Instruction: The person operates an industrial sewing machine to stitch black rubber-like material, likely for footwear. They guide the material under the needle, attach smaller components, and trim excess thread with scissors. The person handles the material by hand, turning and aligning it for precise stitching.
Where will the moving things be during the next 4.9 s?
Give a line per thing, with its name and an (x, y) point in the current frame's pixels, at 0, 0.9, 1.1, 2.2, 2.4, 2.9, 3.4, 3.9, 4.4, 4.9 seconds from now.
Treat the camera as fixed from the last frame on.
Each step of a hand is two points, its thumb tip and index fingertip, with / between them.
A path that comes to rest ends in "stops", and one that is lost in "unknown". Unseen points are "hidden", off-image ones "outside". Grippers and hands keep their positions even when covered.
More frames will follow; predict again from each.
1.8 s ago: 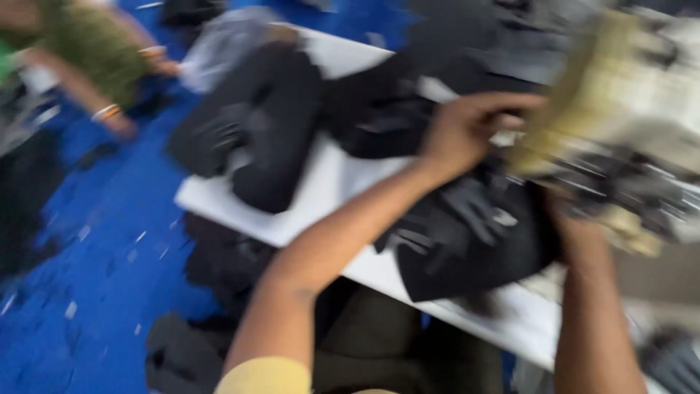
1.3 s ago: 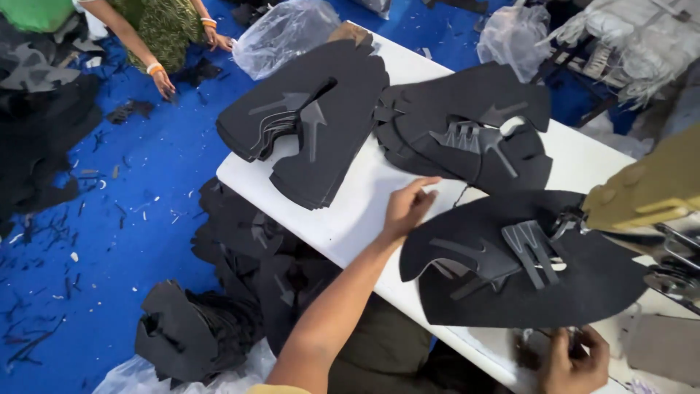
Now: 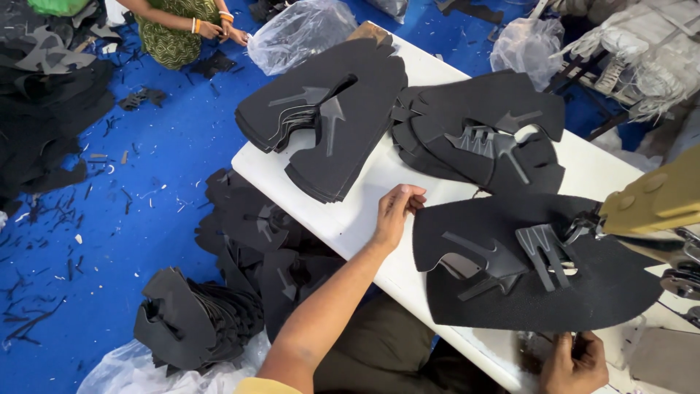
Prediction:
black fabric shoe upper: (536, 263) (536, 263) (536, 263) (489, 262) (489, 263) (494, 266) (489, 265) (486, 266) stops
grey slotted overlay piece: (545, 255) (545, 255) (545, 255) (523, 266) (525, 265) (531, 264) (526, 259) (527, 264) stops
left hand: (406, 188)/(423, 195) (407, 187)/(424, 195) (407, 187)/(424, 195) (559, 253)/(561, 241) (563, 247)/(558, 239) (545, 248)/(555, 241) (544, 249)/(550, 236) (546, 245)/(553, 242) stops
right hand: (569, 336)/(573, 334) (568, 333)/(570, 331) (566, 336)/(570, 333) (562, 266)/(577, 262) (563, 289)/(564, 263) (559, 267)/(569, 252) (554, 270)/(565, 243) (543, 271)/(557, 250) (553, 275)/(558, 250) (544, 278)/(552, 253)

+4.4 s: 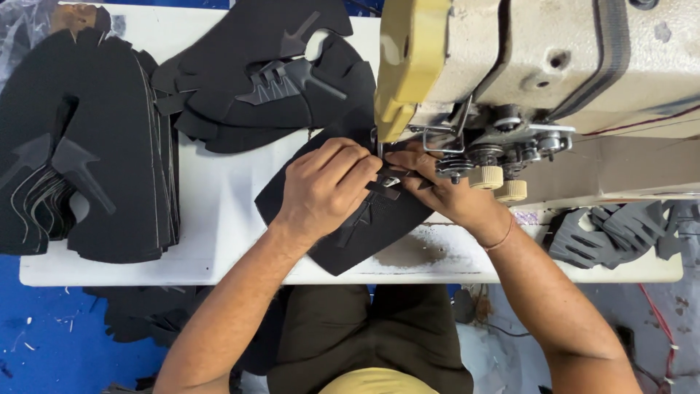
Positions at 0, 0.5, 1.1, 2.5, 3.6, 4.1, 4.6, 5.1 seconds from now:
black fabric shoe upper: (350, 204) (348, 204) (351, 203) (355, 198) (351, 180) (357, 178) (378, 181) (380, 173)
grey slotted overlay piece: (381, 178) (386, 181) (377, 188) (370, 181) (358, 166) (369, 172) (392, 171) (393, 171)
left hand: (370, 165)/(374, 158) (369, 164)/(373, 161) (356, 189)/(372, 168) (372, 147)/(377, 122) (372, 142)/(384, 110) (373, 159)/(377, 115) (378, 157)/(352, 119) (377, 153)/(346, 118)
right hand: (406, 180)/(392, 156) (405, 183)/(391, 160) (416, 180)/(408, 160) (412, 208)/(384, 171) (396, 207)/(377, 161) (404, 202)/(388, 159) (427, 185)/(404, 149) (432, 182)/(406, 145)

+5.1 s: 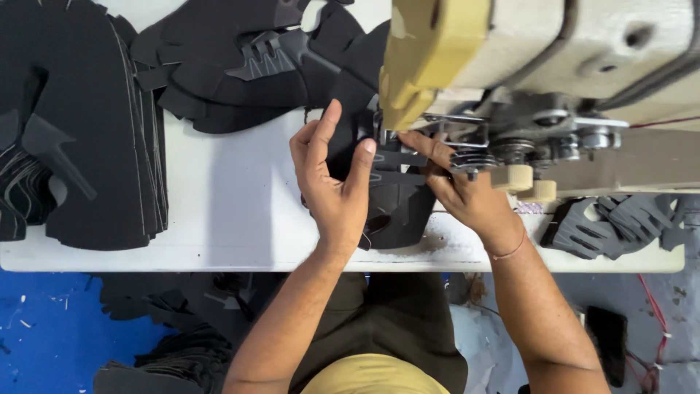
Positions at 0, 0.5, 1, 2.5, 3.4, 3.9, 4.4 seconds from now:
black fabric shoe upper: (377, 164) (380, 164) (384, 173) (362, 173) (361, 176) (360, 174) (365, 166)
left hand: (374, 146)/(340, 108) (373, 147)/(337, 109) (367, 149)/(340, 108) (372, 157)/(364, 152) (365, 165)/(365, 156) (364, 169)/(366, 153) (364, 180)/(372, 162)

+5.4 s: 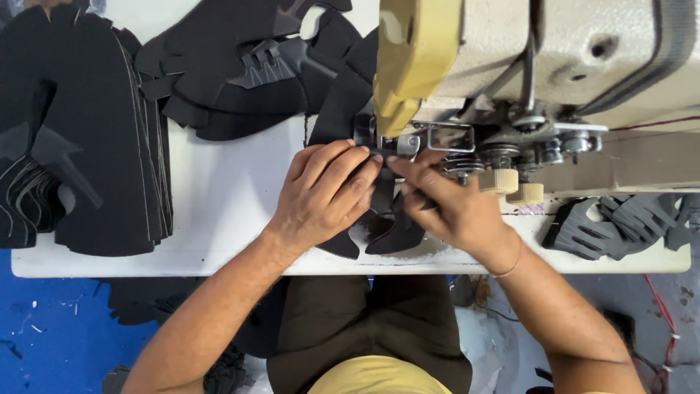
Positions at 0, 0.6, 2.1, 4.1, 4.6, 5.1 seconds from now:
black fabric shoe upper: (366, 164) (359, 178) (361, 168) (376, 159) stops
grey slotted overlay piece: (381, 155) (372, 166) (371, 161) (397, 150) stops
left hand: (366, 180)/(377, 160) (370, 165)/(369, 113) (358, 144)/(366, 86) (383, 142)/(366, 86) (382, 137)/(363, 79) (383, 143)/(368, 82)
right hand: (409, 186)/(397, 158) (410, 195)/(394, 161) (380, 225)/(392, 155) unknown

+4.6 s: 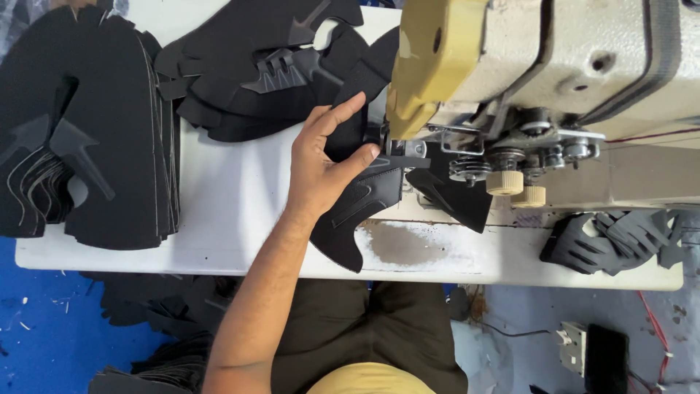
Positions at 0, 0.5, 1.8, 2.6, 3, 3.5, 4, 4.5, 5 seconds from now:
black fabric shoe upper: (370, 170) (369, 172) (352, 171) (352, 168) (355, 168) (354, 169) (350, 164) stops
grey slotted overlay piece: (389, 160) (390, 163) (372, 177) (378, 168) stops
left hand: (376, 151)/(360, 97) (377, 156)/(366, 100) (374, 173)/(365, 162) (368, 181)/(372, 169) (366, 184)/(375, 168) stops

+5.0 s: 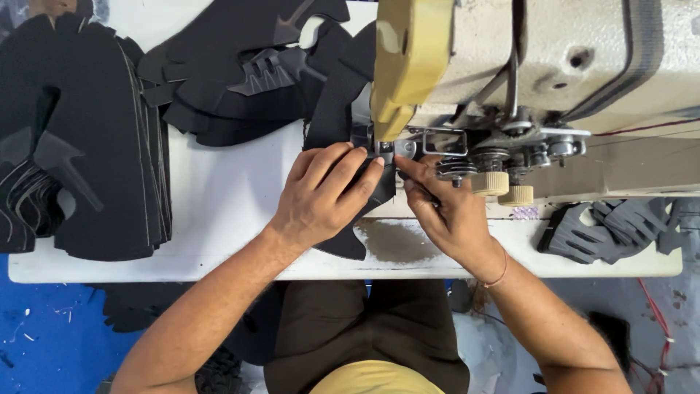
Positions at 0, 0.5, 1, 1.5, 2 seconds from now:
black fabric shoe upper: (348, 153) (349, 153) (365, 154) (369, 132) (355, 157)
grey slotted overlay piece: (381, 162) (380, 160) (373, 149) (379, 145) (380, 145)
left hand: (367, 175)/(379, 161) (368, 179)/(378, 161) (385, 177)/(363, 120) (399, 164)/(364, 143) (373, 151)/(361, 88)
right hand: (412, 186)/(401, 159) (410, 195)/(392, 159) (425, 180)/(411, 145) (443, 165)/(432, 130) (406, 184)/(396, 144)

